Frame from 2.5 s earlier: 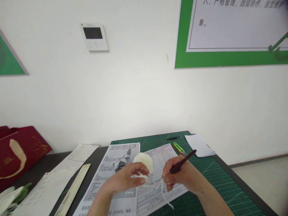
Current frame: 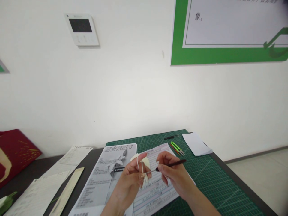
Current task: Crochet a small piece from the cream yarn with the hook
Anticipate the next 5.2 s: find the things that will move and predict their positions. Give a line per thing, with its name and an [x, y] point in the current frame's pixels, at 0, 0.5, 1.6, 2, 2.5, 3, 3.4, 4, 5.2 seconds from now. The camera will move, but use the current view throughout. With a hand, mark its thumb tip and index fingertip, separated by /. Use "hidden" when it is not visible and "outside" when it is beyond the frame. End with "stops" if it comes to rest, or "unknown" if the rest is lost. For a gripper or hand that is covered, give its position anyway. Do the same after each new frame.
dark-handled crochet hook: [166, 166] [160, 169] [162, 167] [154, 182] [159, 178] [161, 172] [160, 171] [162, 172] [166, 172]
small cream yarn crochet piece: [144, 176] [141, 178] [145, 170] [144, 167] [140, 174] [136, 175] [136, 176] [136, 180] [140, 184]
left hand: [145, 174]/[147, 154] [137, 179]/[142, 156] [140, 170]/[135, 150] [141, 169]/[132, 147] [137, 177]/[136, 149] [133, 177]/[131, 149] [132, 179]/[133, 150] [131, 183]/[134, 153] [134, 185]/[138, 157]
right hand: [158, 167]/[158, 164] [157, 168]/[158, 169] [161, 168]/[160, 165] [155, 194]/[153, 183] [158, 182]/[157, 176] [162, 176]/[161, 170] [162, 175]/[161, 169] [166, 177]/[166, 173] [171, 175]/[168, 172]

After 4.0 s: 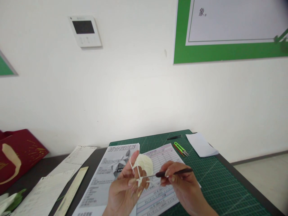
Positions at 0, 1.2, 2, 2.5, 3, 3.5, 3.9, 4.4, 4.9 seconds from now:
dark-handled crochet hook: [166, 173] [170, 174] [170, 172] [169, 170] [168, 168] [169, 170] [170, 170] [163, 165] [167, 171]
small cream yarn crochet piece: [140, 181] [143, 186] [144, 185] [145, 185] [145, 183] [144, 184] [144, 184] [149, 175] [151, 170]
left hand: [134, 184]/[137, 154] [138, 186]/[141, 158] [139, 186]/[143, 157] [140, 186]/[143, 157] [141, 185]/[145, 156] [141, 186]/[145, 157] [140, 184]/[145, 157] [146, 177]/[143, 154] [147, 170]/[142, 152]
right hand: [170, 179]/[170, 175] [175, 177]/[173, 174] [174, 175]/[171, 173] [172, 168]/[168, 166] [171, 167]/[168, 165] [174, 171]/[170, 168] [175, 168]/[171, 166] [165, 161]/[161, 162] [165, 174]/[163, 166]

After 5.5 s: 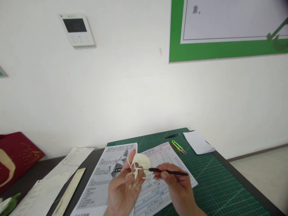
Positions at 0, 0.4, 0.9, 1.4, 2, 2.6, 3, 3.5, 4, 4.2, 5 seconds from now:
dark-handled crochet hook: [161, 171] [161, 169] [161, 168] [163, 168] [158, 166] [160, 164] [161, 188] [157, 175] [154, 171] [159, 172] [162, 174]
small cream yarn crochet piece: [136, 173] [135, 177] [134, 179] [135, 181] [140, 180] [143, 173] [143, 170] [135, 172] [137, 183] [138, 187] [137, 190]
left hand: [132, 176]/[133, 153] [130, 179]/[132, 155] [130, 179]/[134, 157] [132, 180]/[136, 159] [136, 180]/[137, 159] [139, 175]/[140, 157] [139, 171]/[139, 156] [130, 173]/[130, 162] [133, 183]/[138, 171] [133, 187]/[138, 176] [133, 189]/[137, 178]
right hand: [161, 174]/[160, 169] [164, 170]/[162, 165] [166, 168]/[163, 166] [167, 169]/[164, 167] [161, 161]/[157, 163] [162, 163]/[158, 162] [160, 191]/[152, 181] [156, 180]/[153, 176] [160, 171]/[154, 169] [163, 169]/[157, 170] [169, 171]/[162, 174]

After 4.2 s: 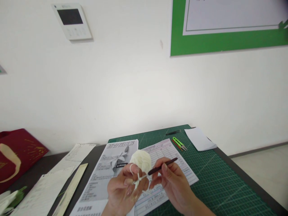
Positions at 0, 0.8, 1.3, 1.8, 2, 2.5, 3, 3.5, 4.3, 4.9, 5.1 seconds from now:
dark-handled crochet hook: [158, 169] [162, 170] [163, 170] [159, 169] [158, 168] [155, 168] [157, 167] [158, 169] [164, 172] stops
small cream yarn crochet piece: [137, 182] [136, 186] [136, 185] [137, 190] [140, 190] [140, 177] [140, 174] [141, 183] [142, 187] stops
left hand: [133, 182]/[138, 172] [133, 185]/[136, 174] [133, 184]/[137, 172] [132, 191]/[135, 167] [134, 192]/[138, 167] [137, 182]/[137, 164] [137, 177]/[137, 158] [137, 185]/[143, 163] [137, 189]/[144, 167] stops
right hand: [163, 165]/[157, 167] [169, 167]/[162, 170] [169, 168]/[163, 170] [163, 163]/[158, 166] [162, 162]/[158, 165] [159, 166]/[155, 164] [159, 165]/[154, 164] [161, 163]/[157, 167] [168, 168]/[166, 170] stops

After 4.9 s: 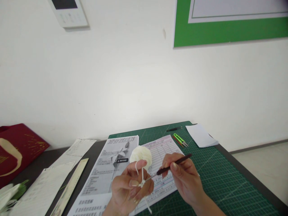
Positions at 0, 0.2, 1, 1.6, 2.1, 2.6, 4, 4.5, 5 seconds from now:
dark-handled crochet hook: [167, 169] [167, 168] [171, 175] [169, 180] [153, 183] [168, 172] [172, 166] [170, 170] [151, 187]
small cream yarn crochet piece: [142, 184] [142, 183] [140, 175] [139, 173] [145, 165] [140, 166] [144, 168] [141, 165] [137, 163]
left hand: [137, 185]/[145, 164] [137, 184]/[145, 163] [137, 177]/[143, 156] [134, 175]/[141, 154] [141, 167]/[138, 150] [137, 167]/[138, 152] [141, 169]/[140, 152] [136, 167]/[133, 148] [134, 165]/[126, 146]
right hand: [172, 165]/[168, 167] [172, 166]/[167, 168] [170, 179]/[164, 177] [167, 183]/[160, 179] [157, 191]/[150, 187] [167, 175]/[162, 170] [171, 166]/[165, 164] [169, 172]/[163, 168] [154, 196]/[147, 196]

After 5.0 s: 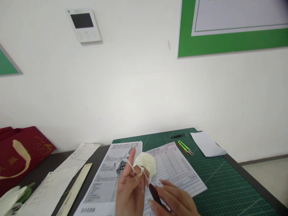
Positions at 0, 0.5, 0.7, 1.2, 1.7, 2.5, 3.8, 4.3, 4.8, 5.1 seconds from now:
dark-handled crochet hook: [157, 197] [168, 187] [171, 183] [171, 173] [173, 180] [178, 188] [175, 187] [178, 175] [168, 169] [167, 167]
small cream yarn crochet piece: [143, 170] [142, 177] [141, 179] [143, 182] [144, 185] [144, 183] [148, 178] [147, 181] [147, 176] [149, 174]
left hand: [140, 172]/[132, 152] [138, 179]/[139, 153] [137, 180]/[139, 154] [139, 183]/[145, 155] [140, 185]/[150, 159] [140, 182]/[148, 157] [143, 179]/[143, 157] [141, 181]/[145, 158] [145, 177]/[144, 157] [147, 174]/[144, 155]
right hand: [161, 208]/[153, 207] [170, 194]/[163, 187] [172, 186]/[168, 181] [175, 171]/[169, 170] [178, 180]/[172, 177] [178, 192]/[170, 188] [173, 192]/[166, 186] [181, 176]/[174, 175] [171, 164]/[166, 166] [169, 164]/[164, 163]

